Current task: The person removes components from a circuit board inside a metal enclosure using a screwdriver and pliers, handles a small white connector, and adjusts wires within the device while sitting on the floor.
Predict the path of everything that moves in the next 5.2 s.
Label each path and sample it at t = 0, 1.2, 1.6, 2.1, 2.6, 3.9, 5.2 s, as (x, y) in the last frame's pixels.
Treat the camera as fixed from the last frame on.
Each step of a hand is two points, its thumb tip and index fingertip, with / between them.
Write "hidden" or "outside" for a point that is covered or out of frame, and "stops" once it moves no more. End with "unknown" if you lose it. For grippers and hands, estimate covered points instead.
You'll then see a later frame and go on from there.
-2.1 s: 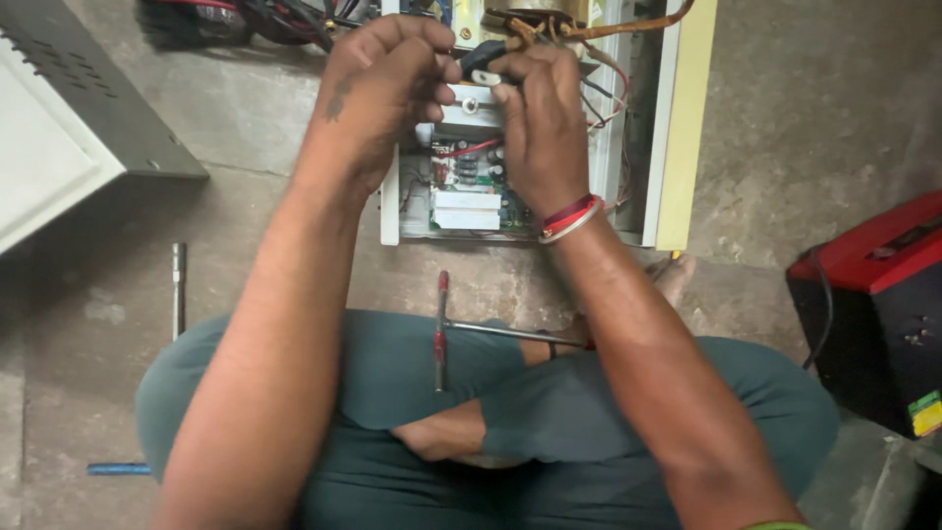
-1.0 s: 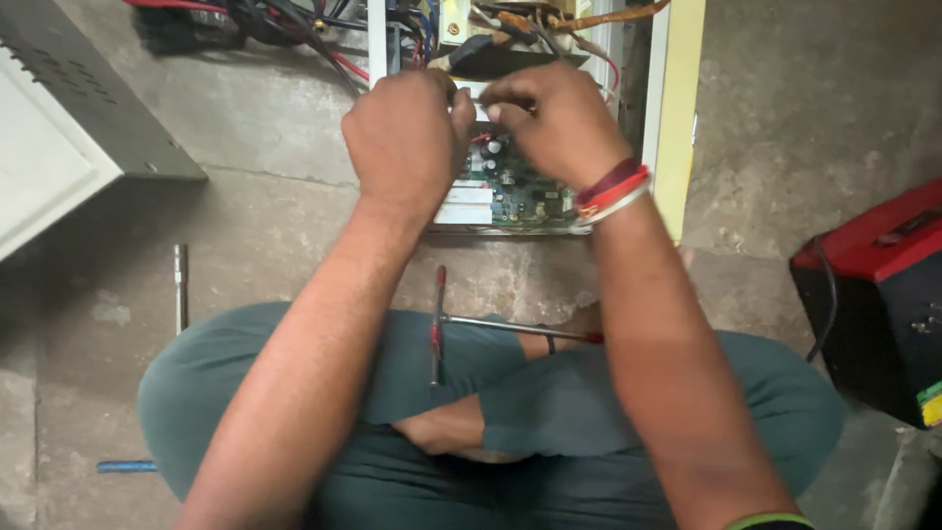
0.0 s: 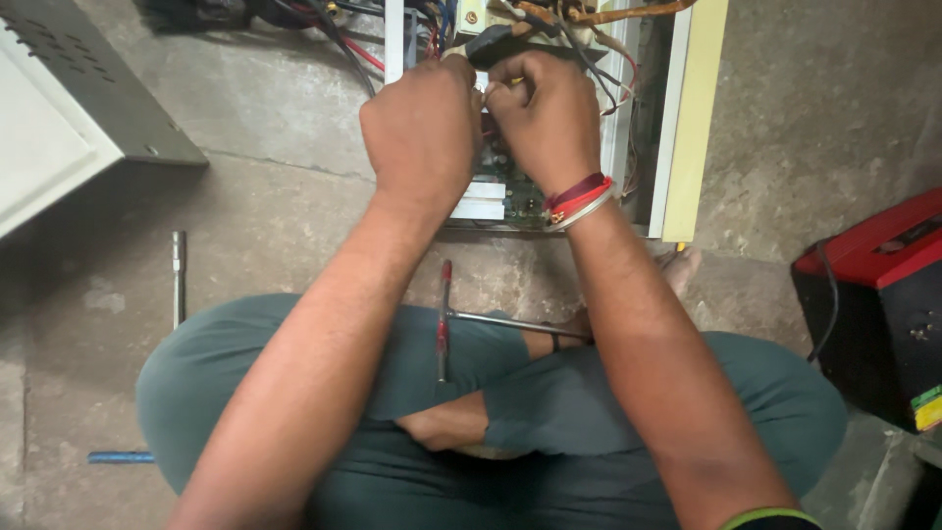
small silver bolt: (484, 97) (485, 94) (480, 94) (474, 95) (467, 95) (522, 97) hidden
left hand: (468, 93)/(458, 93) (469, 56)/(452, 57) outside outside/(410, 14) (436, 13)/(458, 42) (475, 37)/(491, 59) outside
right hand: (496, 84)/(498, 82) (504, 75)/(504, 84) (471, 93)/(481, 81) (475, 85)/(494, 85) (482, 95)/(495, 88) (541, 94)/(534, 84) (451, 114)/(459, 105)

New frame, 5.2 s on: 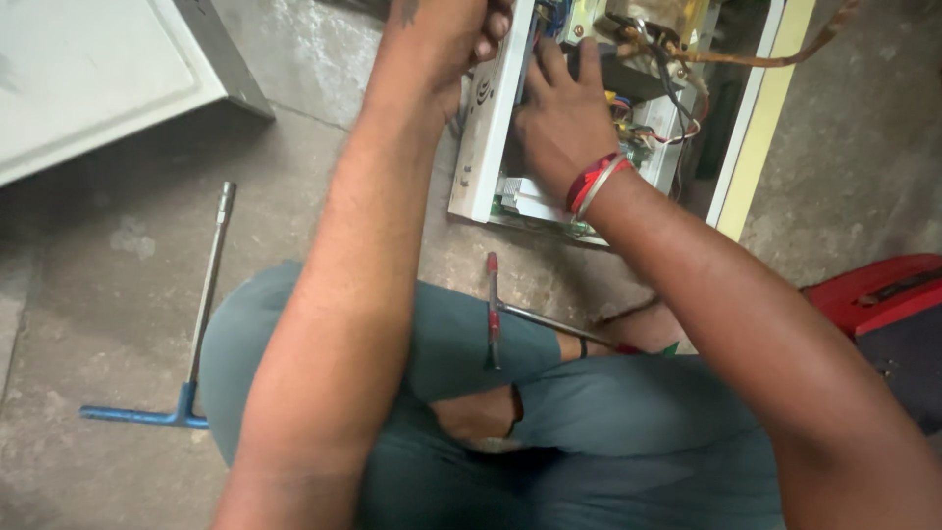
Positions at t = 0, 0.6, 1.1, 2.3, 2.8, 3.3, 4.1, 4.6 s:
right hand: (522, 128)/(527, 121) (519, 116)/(525, 111) (534, 155)/(547, 128) (545, 143)/(535, 124) (507, 304)/(489, 227) (483, 244)/(488, 230) (482, 240)/(497, 218) (478, 232)/(489, 231)

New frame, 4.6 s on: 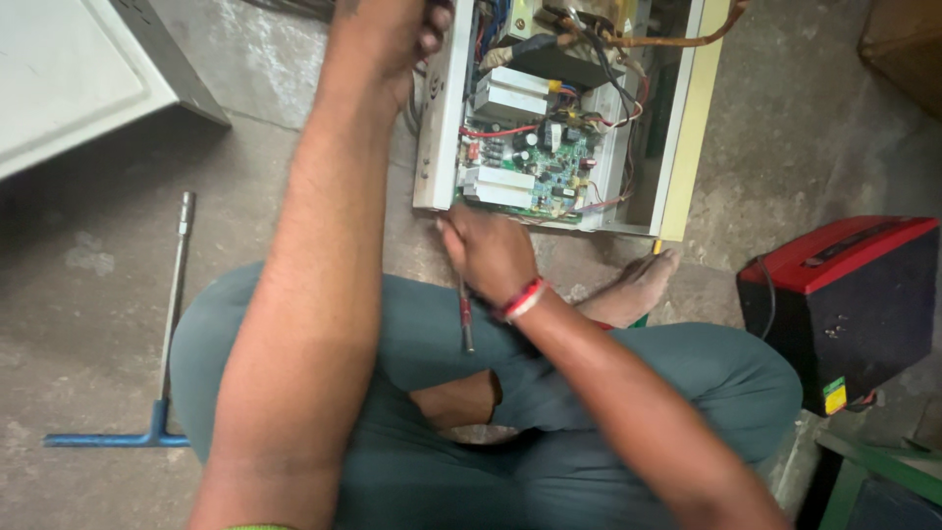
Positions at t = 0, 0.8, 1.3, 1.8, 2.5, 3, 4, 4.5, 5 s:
small silver bolt: hidden (638, 142) (625, 149) (617, 149) (562, 158) (566, 157) (575, 154) (597, 137) (607, 134)
left hand: outside (625, 140)/(610, 157) (618, 139)/(605, 161) (601, 130)/(596, 160) (556, 140)/(599, 87) (575, 162)/(652, 91) (585, 127)/(638, 35) (517, 42)/(530, 63) (551, 61)/(565, 57)
right hand: (439, 223)/(450, 222) (651, 153)/(659, 147) (638, 158)/(646, 145) (622, 160)/(632, 146) (561, 171)/(571, 155) (570, 168)/(573, 148) (581, 168)/(584, 140) (602, 154)/(598, 129) (616, 146)/(607, 119)

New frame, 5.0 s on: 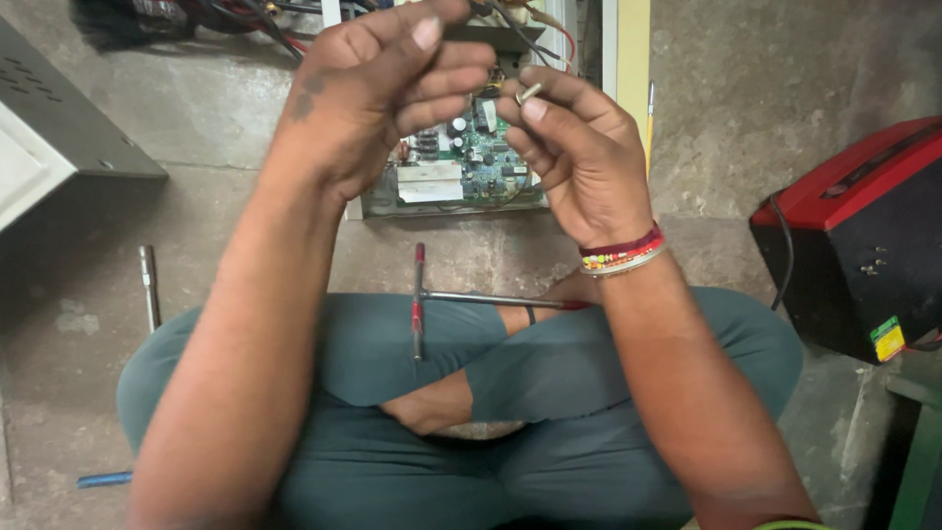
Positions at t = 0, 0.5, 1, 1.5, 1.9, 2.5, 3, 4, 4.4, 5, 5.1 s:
small silver bolt: (528, 93) (517, 89) (495, 116) (504, 103) (510, 95) (514, 99) (514, 93) (509, 106) (504, 101) (456, 118) (464, 122)
left hand: (423, 27)/(454, 16) (460, 59)/(475, 34) (478, 92)/(490, 87) (482, 89)/(496, 84) (490, 94)/(505, 72) (496, 98)/(496, 40) (495, 94)/(498, 43) (491, 97)/(506, 41) (489, 94)/(508, 35) outside outside
right hand: (539, 106)/(528, 75) (517, 107)/(521, 76) (510, 121)/(515, 96) (515, 118)/(528, 98) (531, 105)/(533, 90) (543, 90)/(503, 112) (528, 105)/(496, 123) (530, 113)/(496, 130) (539, 107)/(495, 122) (470, 126)/(460, 141) (476, 123)/(463, 135)

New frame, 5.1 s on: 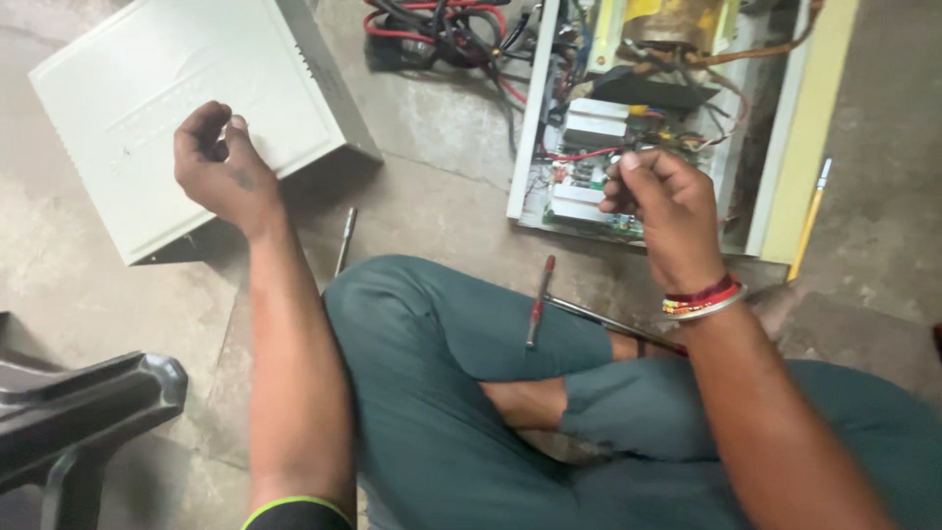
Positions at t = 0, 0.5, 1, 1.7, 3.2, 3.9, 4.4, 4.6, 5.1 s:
open metal inverter chassis with circuit board: (662, 109) (662, 109) (662, 109) (649, 111) (654, 88) (653, 114) (667, 104) stops
bunch of small nuts and washers: (222, 135) (228, 109) (244, 119) stops
left hand: (233, 123)/(222, 110) (248, 90)/(231, 63) (544, 109)/(532, 74) (552, 117)/(525, 151) (550, 149)/(553, 124) (552, 163)/(563, 141) (578, 128)/(593, 111) (596, 125)/(609, 106) (613, 140)/(621, 115)
right hand: (631, 159)/(618, 168) outside/(929, 108) (929, 107)/(931, 99) (746, 140)/(799, 125) (586, 229)/(595, 177) (521, 361)/(529, 301) (529, 349)/(538, 312) (540, 337)/(552, 309) (558, 300)/(572, 283)

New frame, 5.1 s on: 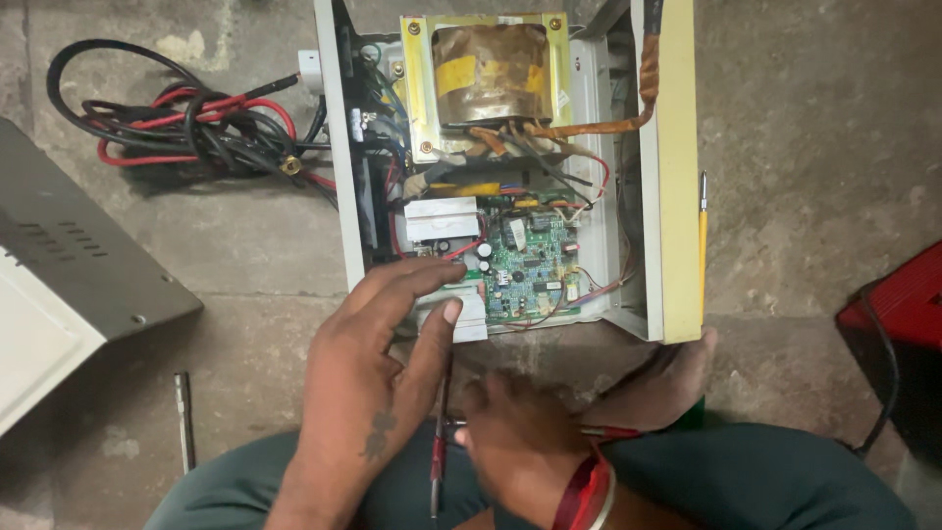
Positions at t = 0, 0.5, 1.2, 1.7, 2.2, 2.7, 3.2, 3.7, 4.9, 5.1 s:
left hand: (451, 311)/(452, 271) (480, 358)/(480, 344) (547, 405)/(501, 319) (536, 360)/(519, 303) (533, 357)/(520, 298) (536, 355)/(519, 295) (541, 359)/(517, 288) (545, 362)/(529, 291) (533, 360)/(525, 288) (538, 354)/(516, 280)
right hand: (463, 442)/(474, 406) (545, 319)/(540, 316) (543, 305)/(541, 305) (544, 302)/(538, 294) (534, 303)/(532, 292) (533, 291)/(531, 286) (538, 290)/(535, 282) (537, 290)/(534, 283) (537, 283)/(539, 278) (538, 284)/(542, 278)

